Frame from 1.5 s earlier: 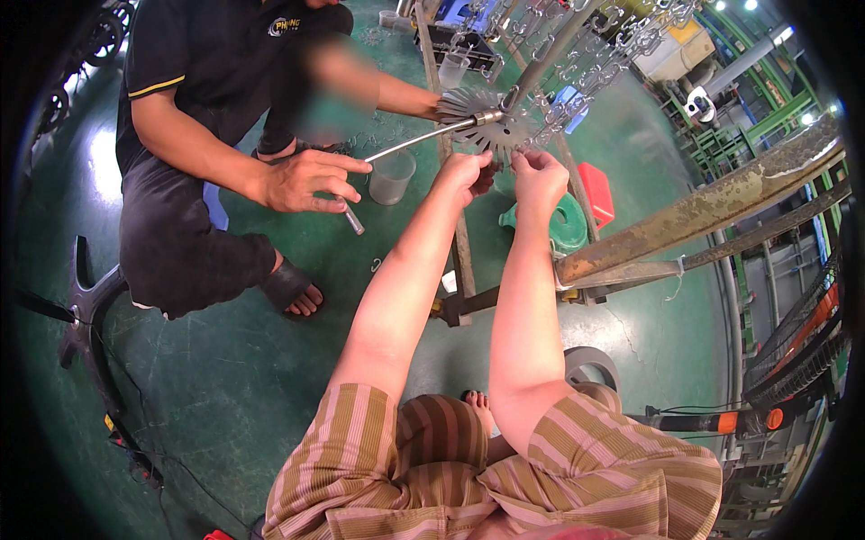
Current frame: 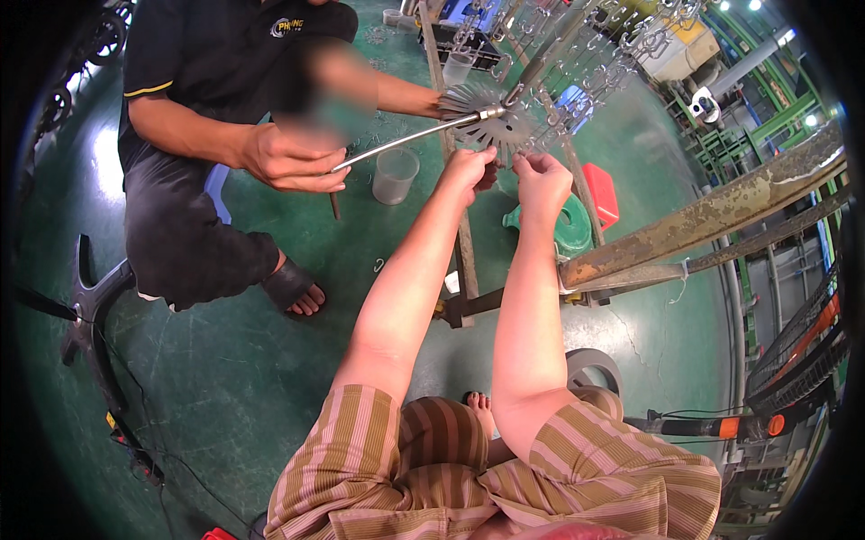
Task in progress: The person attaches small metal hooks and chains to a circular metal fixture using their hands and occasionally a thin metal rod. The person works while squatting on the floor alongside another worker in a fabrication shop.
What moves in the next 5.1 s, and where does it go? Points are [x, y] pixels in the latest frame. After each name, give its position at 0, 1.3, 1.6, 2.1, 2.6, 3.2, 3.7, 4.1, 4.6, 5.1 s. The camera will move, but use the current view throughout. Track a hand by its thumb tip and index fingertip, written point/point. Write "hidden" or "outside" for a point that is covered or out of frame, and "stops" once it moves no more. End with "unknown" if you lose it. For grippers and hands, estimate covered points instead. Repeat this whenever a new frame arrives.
left hand: [496, 148]/[498, 162] [497, 141]/[500, 157] [497, 142]/[501, 158] [499, 143]/[503, 158] [500, 143]/[502, 155] [499, 141]/[500, 154] [499, 142]/[499, 153] [498, 135]/[491, 139] stops

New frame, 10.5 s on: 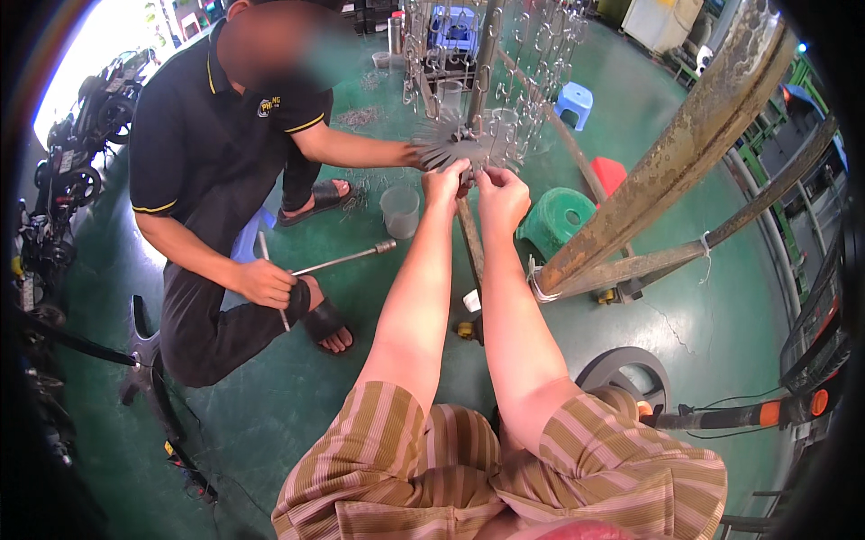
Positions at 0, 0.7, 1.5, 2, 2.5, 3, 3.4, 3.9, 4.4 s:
left hand: [467, 159]/[460, 163] [476, 431]/[475, 414] [452, 446]/[439, 423] [510, 96]/[490, 103] [562, 335]/[545, 312] [672, 494]/[665, 482] unknown
right hand: [480, 174]/[489, 172] [560, 420]/[571, 395] [528, 480]/[522, 450] outside outside outside unknown

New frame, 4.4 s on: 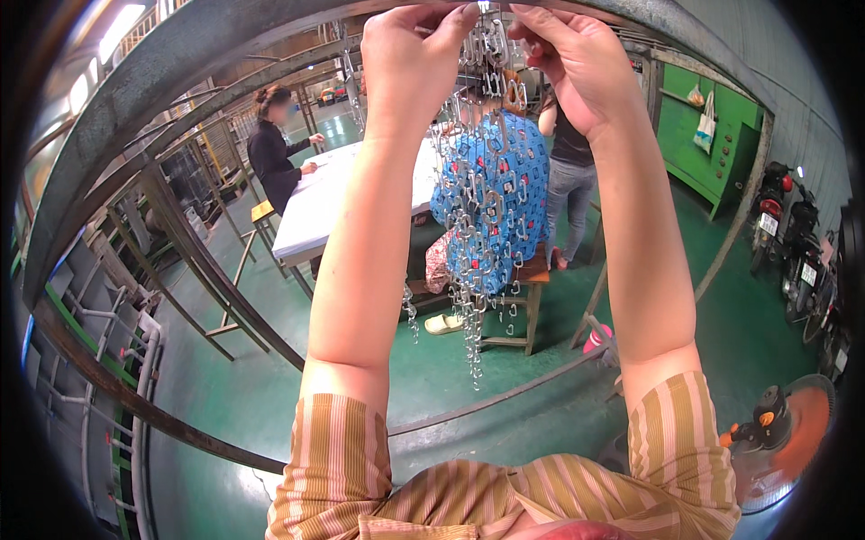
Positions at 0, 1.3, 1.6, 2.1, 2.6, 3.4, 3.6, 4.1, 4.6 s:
chain of linked metal hooks: [469, 223] [532, 283] [589, 376] [697, 470] outside hidden hidden hidden hidden
chain of linked metal hooks: [514, 202] [618, 342] [665, 431] outside hidden hidden hidden hidden hidden
left hand: [468, 13]/[463, 7] [578, 173]/[575, 169] [640, 276]/[644, 277] [748, 414]/[747, 413] [770, 500]/[772, 500] unknown
right hand: [519, 15]/[518, 20] [663, 242]/[663, 242] [704, 385]/[706, 387] [722, 532]/[723, 534] unknown

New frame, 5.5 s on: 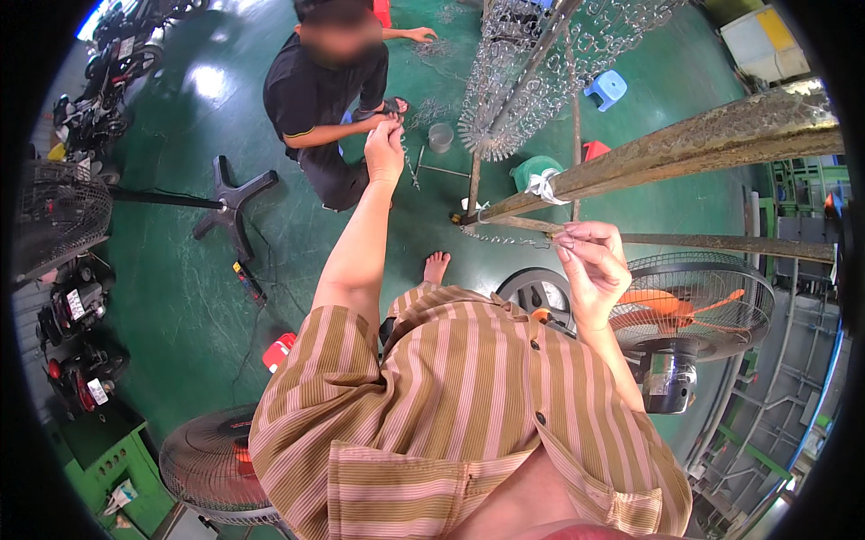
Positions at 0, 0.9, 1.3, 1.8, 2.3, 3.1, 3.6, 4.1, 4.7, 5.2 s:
chain of linked metal hooks: [408, 162] [394, 157] [409, 141] [395, 115] [401, 104] stops
chain of linked metal hooks: [511, 240] [517, 228] [522, 222] [521, 191] [495, 143] [511, 108] [526, 64] [512, 80] [463, 168] [448, 217]
small metal hook: hidden hidden hidden hidden hidden [463, 205] [454, 195] [451, 200] [427, 195] [470, 149]
left hand: [398, 129]/[397, 128] [390, 118]/[386, 118] [395, 98]/[393, 94] [385, 82]/[383, 80] [441, 180]/[438, 175] [462, 210]/[455, 195] [458, 196]/[453, 191] [453, 202]/[450, 198] [432, 190]/[429, 187] [476, 159]/[466, 145]
right hand: [555, 253]/[564, 243] [565, 244]/[575, 233] [587, 223]/[598, 214] [595, 172]/[612, 159] [554, 108]/[567, 96] outside outside outside [506, 131]/[512, 121] [468, 213]/[470, 210]

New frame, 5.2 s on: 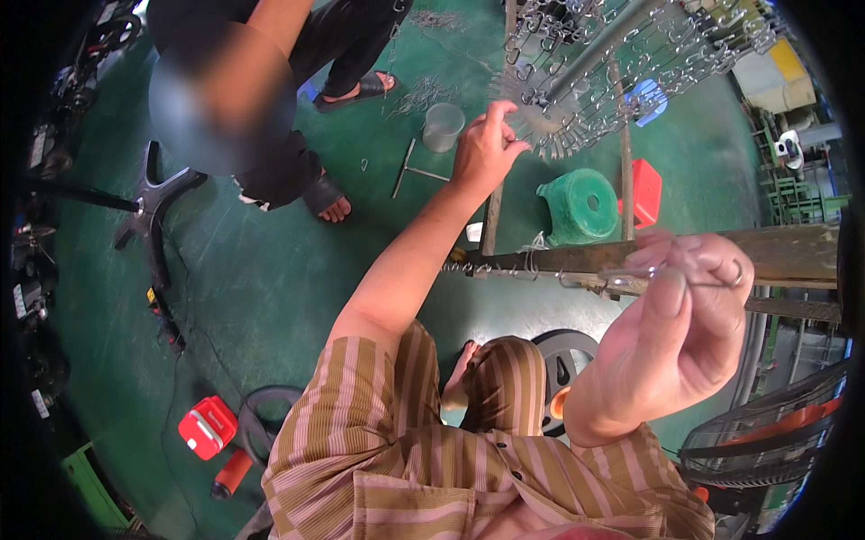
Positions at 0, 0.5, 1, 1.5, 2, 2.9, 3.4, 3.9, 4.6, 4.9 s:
chain of linked metal hooks: [554, 277] [545, 286] [543, 289] [532, 266] [514, 230] [516, 230] [521, 270] [527, 275] stops
small metal hook: [516, 124] [531, 108] hidden hidden hidden hidden hidden hidden hidden hidden
small metal hook: hidden hidden hidden hidden [452, 245] [414, 222] [522, 129] [521, 102] [507, 100] hidden
left hand: [523, 146]/[511, 114] [535, 124]/[532, 95] [529, 123]/[518, 98] [448, 237]/[451, 229] [448, 254]/[448, 242] [426, 224]/[419, 219] [524, 135]/[513, 131] [524, 111]/[514, 107] [512, 108]/[499, 102] [492, 149]/[487, 133]
right hand: [636, 268]/[675, 259] [570, 289]/[604, 286] [578, 286]/[601, 286] [621, 250]/[630, 243] [609, 205]/[621, 201] [595, 198]/[609, 197] [579, 261]/[601, 261] [569, 263]/[595, 267] [571, 259]/[597, 261] [596, 252]/[604, 251]

